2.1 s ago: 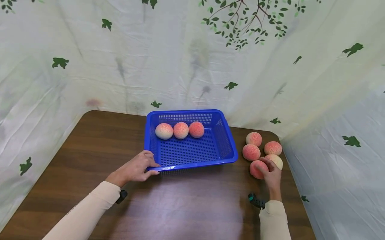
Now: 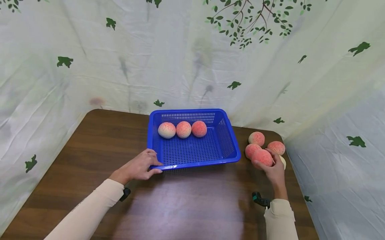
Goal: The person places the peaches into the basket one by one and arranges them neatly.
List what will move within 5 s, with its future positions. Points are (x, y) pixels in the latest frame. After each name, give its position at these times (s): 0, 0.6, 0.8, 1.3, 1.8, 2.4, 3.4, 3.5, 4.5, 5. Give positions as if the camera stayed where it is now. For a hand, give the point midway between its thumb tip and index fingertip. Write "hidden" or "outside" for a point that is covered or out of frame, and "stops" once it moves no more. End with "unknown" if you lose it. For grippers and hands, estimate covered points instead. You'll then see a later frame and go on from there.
pink peach: (262, 159) (255, 150) (251, 148) (236, 142) (217, 136) (198, 135) (176, 137) (174, 137) (166, 144) (165, 146)
right hand: (256, 153) (248, 145) (244, 142) (229, 137) (210, 131) (190, 131) (168, 134) (166, 134) (160, 143) (160, 144)

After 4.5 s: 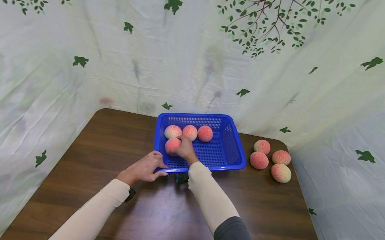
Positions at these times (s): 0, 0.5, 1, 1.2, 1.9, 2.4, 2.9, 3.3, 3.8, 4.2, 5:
right hand: (167, 145) (167, 146) (168, 145) (171, 143) (194, 137) (215, 135) (233, 135) (245, 136) (261, 144) (273, 153) (274, 168)

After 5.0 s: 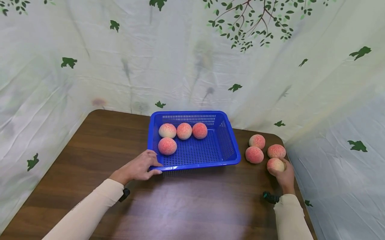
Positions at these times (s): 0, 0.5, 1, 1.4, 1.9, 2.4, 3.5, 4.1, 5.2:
pink and cream peach: (276, 167) (277, 167) (281, 167) (280, 165) (278, 161) (268, 154) (235, 139) (220, 137) (194, 138)
right hand: (269, 163) (270, 165) (275, 165) (274, 161) (271, 156) (259, 149) (228, 136) (213, 134) (187, 136)

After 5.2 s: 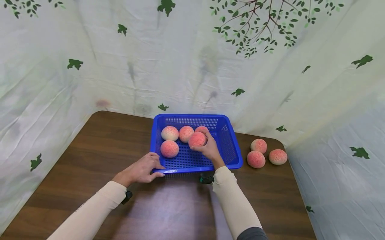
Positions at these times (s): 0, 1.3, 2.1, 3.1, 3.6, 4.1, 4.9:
pink and cream peach: (197, 141) (187, 149) stops
right hand: (190, 139) (180, 149) (195, 140) (224, 136) (234, 137) (246, 142) (250, 156)

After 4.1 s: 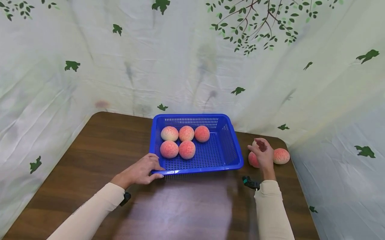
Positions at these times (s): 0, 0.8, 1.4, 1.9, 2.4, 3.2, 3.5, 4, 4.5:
pink peach: (256, 159) (256, 159) (257, 160) (256, 159) (256, 152) (250, 143) (240, 141) (225, 139) (215, 138)
right hand: (246, 142) (251, 156) (251, 156) (252, 155) (253, 148) (244, 139) (235, 137) (219, 135) (208, 135)

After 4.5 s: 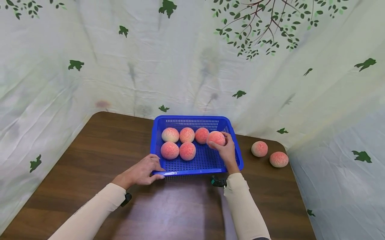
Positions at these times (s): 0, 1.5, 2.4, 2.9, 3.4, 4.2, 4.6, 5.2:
pink peach: (216, 140) (204, 150) stops
right hand: (209, 137) (197, 147) (202, 141) (216, 137) (228, 135) (250, 139) (255, 141) (253, 143)

